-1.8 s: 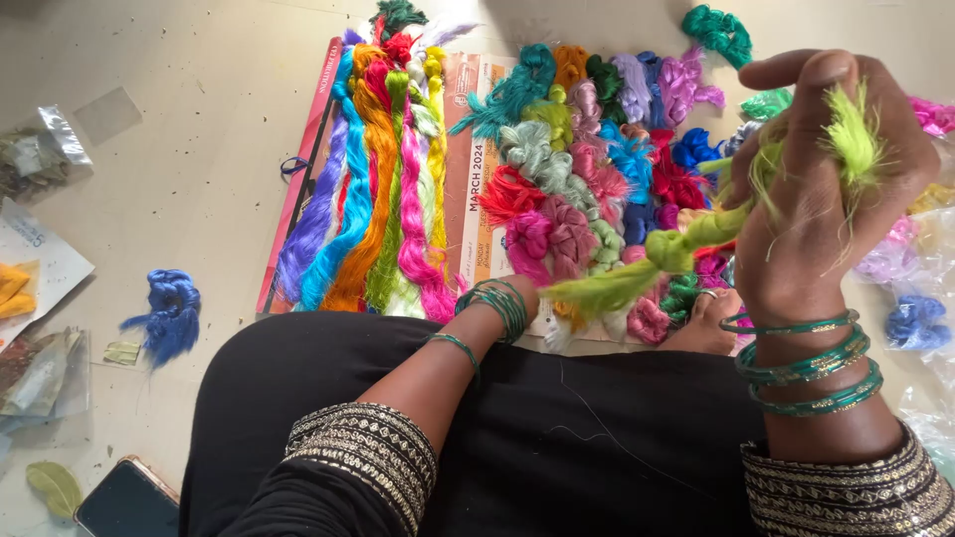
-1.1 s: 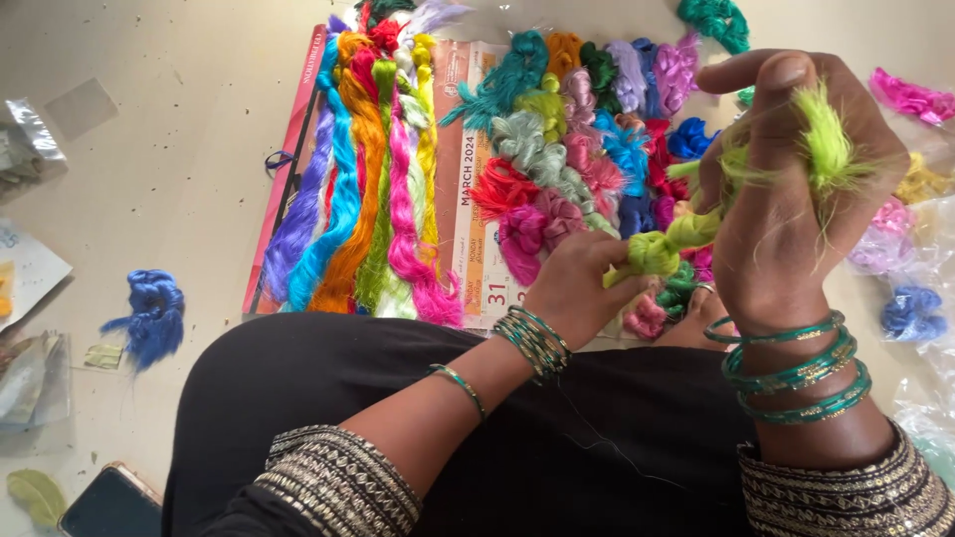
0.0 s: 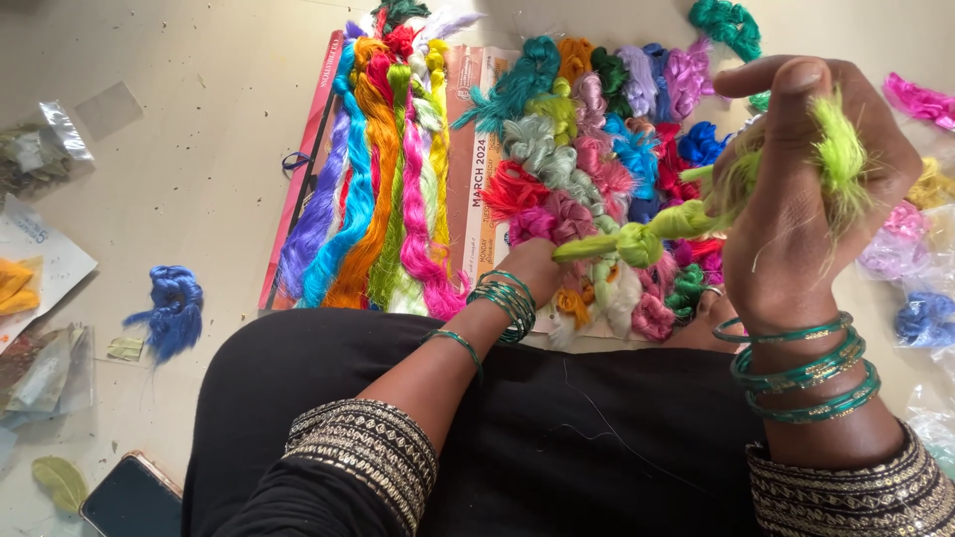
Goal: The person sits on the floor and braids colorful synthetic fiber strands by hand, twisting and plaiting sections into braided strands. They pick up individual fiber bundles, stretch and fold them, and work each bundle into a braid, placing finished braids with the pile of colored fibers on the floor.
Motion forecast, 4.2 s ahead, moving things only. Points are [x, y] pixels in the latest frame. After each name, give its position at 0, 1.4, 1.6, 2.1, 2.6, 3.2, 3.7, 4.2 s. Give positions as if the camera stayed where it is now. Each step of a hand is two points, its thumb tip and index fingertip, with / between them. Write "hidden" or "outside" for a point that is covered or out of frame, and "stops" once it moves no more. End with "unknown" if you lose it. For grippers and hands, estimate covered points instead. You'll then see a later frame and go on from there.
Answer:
lime green fiber bundle: [689, 221] [696, 229] [697, 232] [698, 224] [698, 227] [718, 230] [712, 228] [701, 233]
left hand: [565, 260]/[565, 270] [625, 270]/[636, 248] [633, 281]/[624, 258] [614, 267]/[607, 262] [581, 282]/[568, 284] [593, 277]/[596, 263] [610, 271]/[606, 263] [577, 303]/[560, 307]
right hand: [806, 95]/[725, 107] [794, 99]/[729, 128] [796, 86]/[725, 131] [804, 84]/[735, 127] [815, 102]/[744, 113] [828, 97]/[747, 119] [856, 137]/[779, 137] [844, 114]/[768, 126]

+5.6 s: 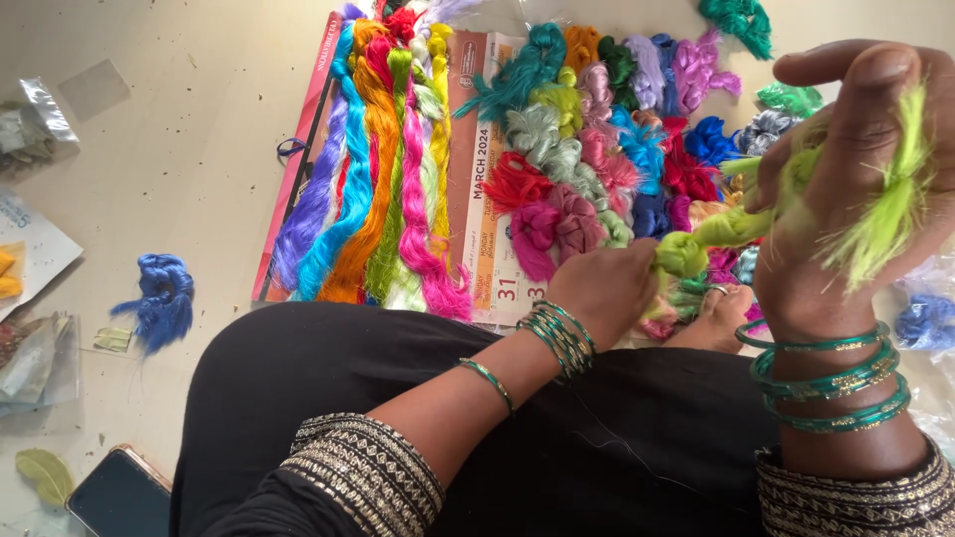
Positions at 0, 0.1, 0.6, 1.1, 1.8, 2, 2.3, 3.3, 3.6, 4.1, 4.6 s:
lime green fiber bundle: [728, 228] [723, 228] [742, 228] [707, 234] [710, 227] [721, 226] [750, 232] [736, 229] stops
left hand: [655, 273]/[647, 262] [645, 271]/[642, 254] [552, 299]/[554, 295] [660, 272]/[663, 245] [614, 273]/[615, 260] [606, 279]/[609, 265] [571, 306]/[578, 303] [660, 264]/[684, 244] [645, 262]/[647, 254] [566, 311]/[571, 305] [714, 311]/[709, 264]
right hand: [884, 102]/[796, 122] [866, 106]/[784, 127] [905, 128]/[815, 124] [838, 106]/[749, 122] [856, 108]/[780, 121] [876, 108]/[795, 122] [929, 137]/[829, 130] [894, 139]/[807, 133] [896, 144]/[810, 133] [894, 141]/[807, 131] [896, 103]/[800, 121]

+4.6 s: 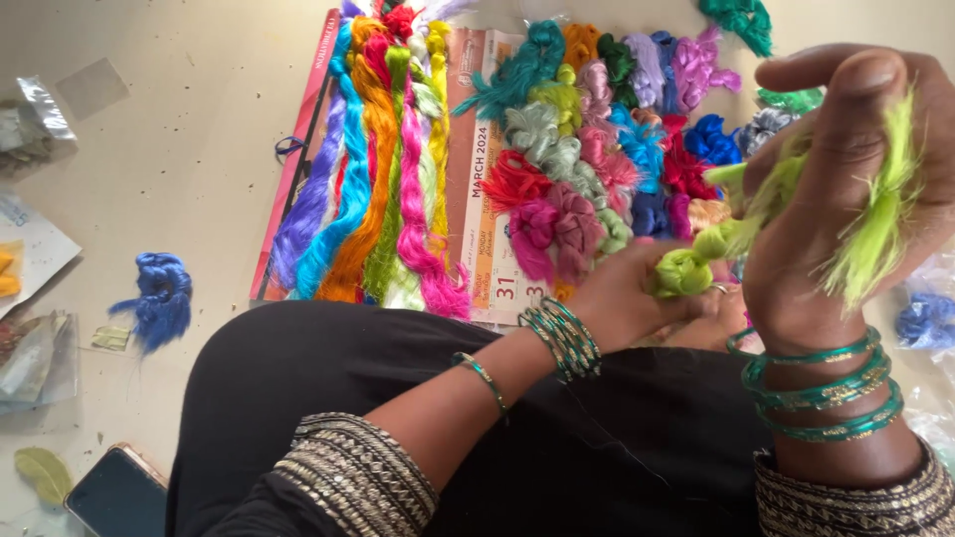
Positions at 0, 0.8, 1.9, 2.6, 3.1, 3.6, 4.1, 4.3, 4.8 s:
lime green fiber bundle: [722, 239] [643, 187] [617, 182] [625, 166] [612, 159] [487, 239] [564, 239] [553, 237] [560, 230]
left hand: [706, 315]/[701, 269] [523, 213]/[527, 245] [463, 254]/[455, 254] [567, 218]/[572, 236] [484, 161]/[486, 191] [469, 153]/[487, 160] [544, 200]/[580, 214] [542, 184]/[580, 224] [568, 217]/[576, 216]
right hand: [872, 114]/[783, 130] [774, 96]/[726, 110] [673, 176]/[660, 163] [688, 150]/[673, 127] [681, 167]/[670, 155] [531, 285]/[538, 274] [603, 193]/[584, 159] [594, 202]/[561, 173] [576, 241]/[550, 172]

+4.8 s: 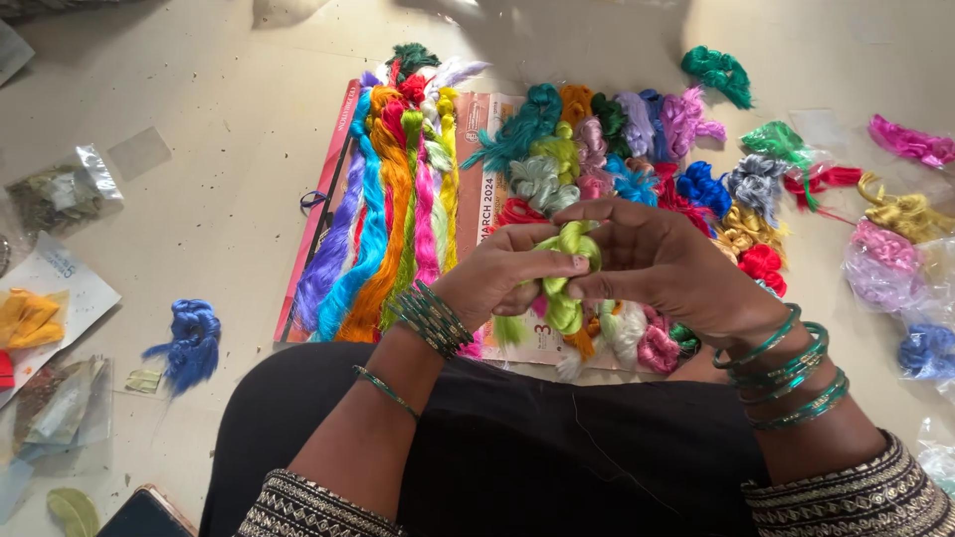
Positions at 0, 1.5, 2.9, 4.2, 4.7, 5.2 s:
lime green fiber bundle: [566, 273] [579, 249] [575, 251] [821, 297] [835, 309] [835, 309]
left hand: [573, 261]/[580, 258] [566, 248]/[571, 263] [536, 259]/[528, 273] unknown
right hand: [580, 284]/[555, 220] [607, 227]/[589, 209] [573, 252]/[571, 226] [839, 284]/[862, 275] [771, 247]/[792, 222] [484, 224]/[478, 213]

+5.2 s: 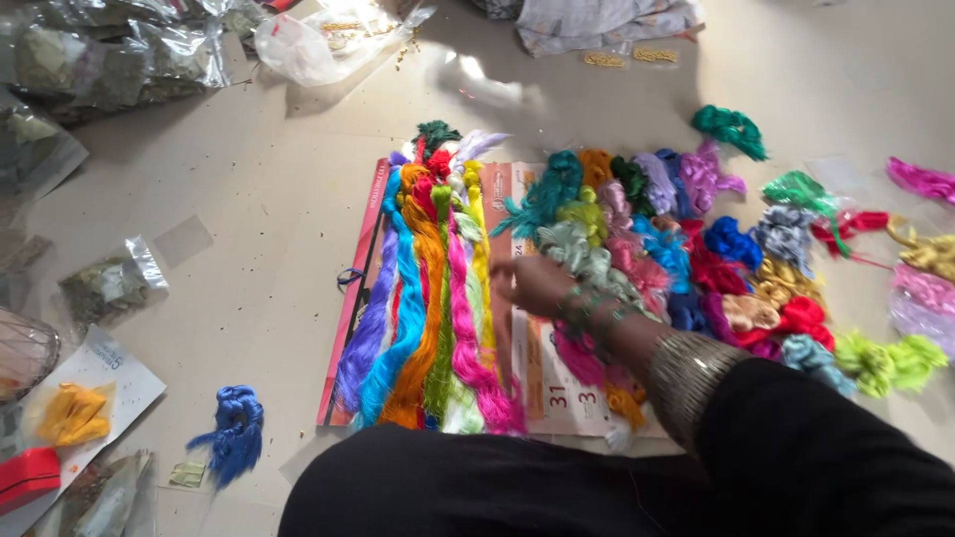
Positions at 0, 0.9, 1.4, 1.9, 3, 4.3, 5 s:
yellow fiber bundle: [479, 257] [472, 256] [478, 257] [483, 288] [553, 367] [555, 339] outside
left hand: outside [626, 420]/[641, 417] [604, 401]/[613, 401] [480, 259]/[481, 245] [439, 240]/[438, 214] [523, 215]/[494, 173] [757, 425]/[694, 347]
right hand: [500, 288]/[493, 276] [480, 209]/[465, 193] [492, 214]/[484, 188] [507, 323]/[478, 273] [543, 411]/[524, 423] [616, 456]/[607, 433] [674, 498]/[687, 303]

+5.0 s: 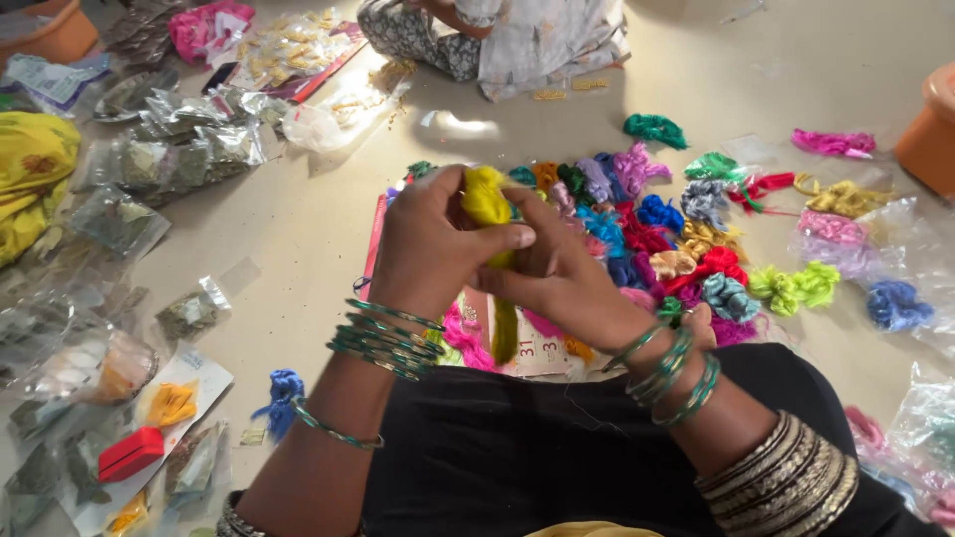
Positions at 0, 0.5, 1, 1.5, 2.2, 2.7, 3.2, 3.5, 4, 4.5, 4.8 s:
yellow fiber bundle: [500, 261] [502, 239] [467, 204] [447, 240] [451, 268] [503, 278] [517, 252] [511, 234] [485, 305] [516, 233] [580, 246]
left hand: [525, 235]/[497, 207] [491, 181]/[481, 177] [414, 70]/[403, 65] [470, 174]/[456, 129] [455, 163]/[442, 127] [532, 200]/[504, 146] [518, 164]/[499, 124] [497, 157]/[479, 114] [516, 216]/[460, 140] [522, 257]/[515, 244] [549, 319]/[545, 315]
right hand: [487, 276]/[491, 186] [497, 258]/[474, 271] [523, 348]/[517, 346] [526, 322]/[524, 243] [529, 377]/[521, 351] [490, 265]/[479, 264] [503, 339]/[507, 378] [554, 378]/[554, 354] [490, 226]/[465, 163] [507, 172]/[514, 122] [561, 193]/[575, 155]

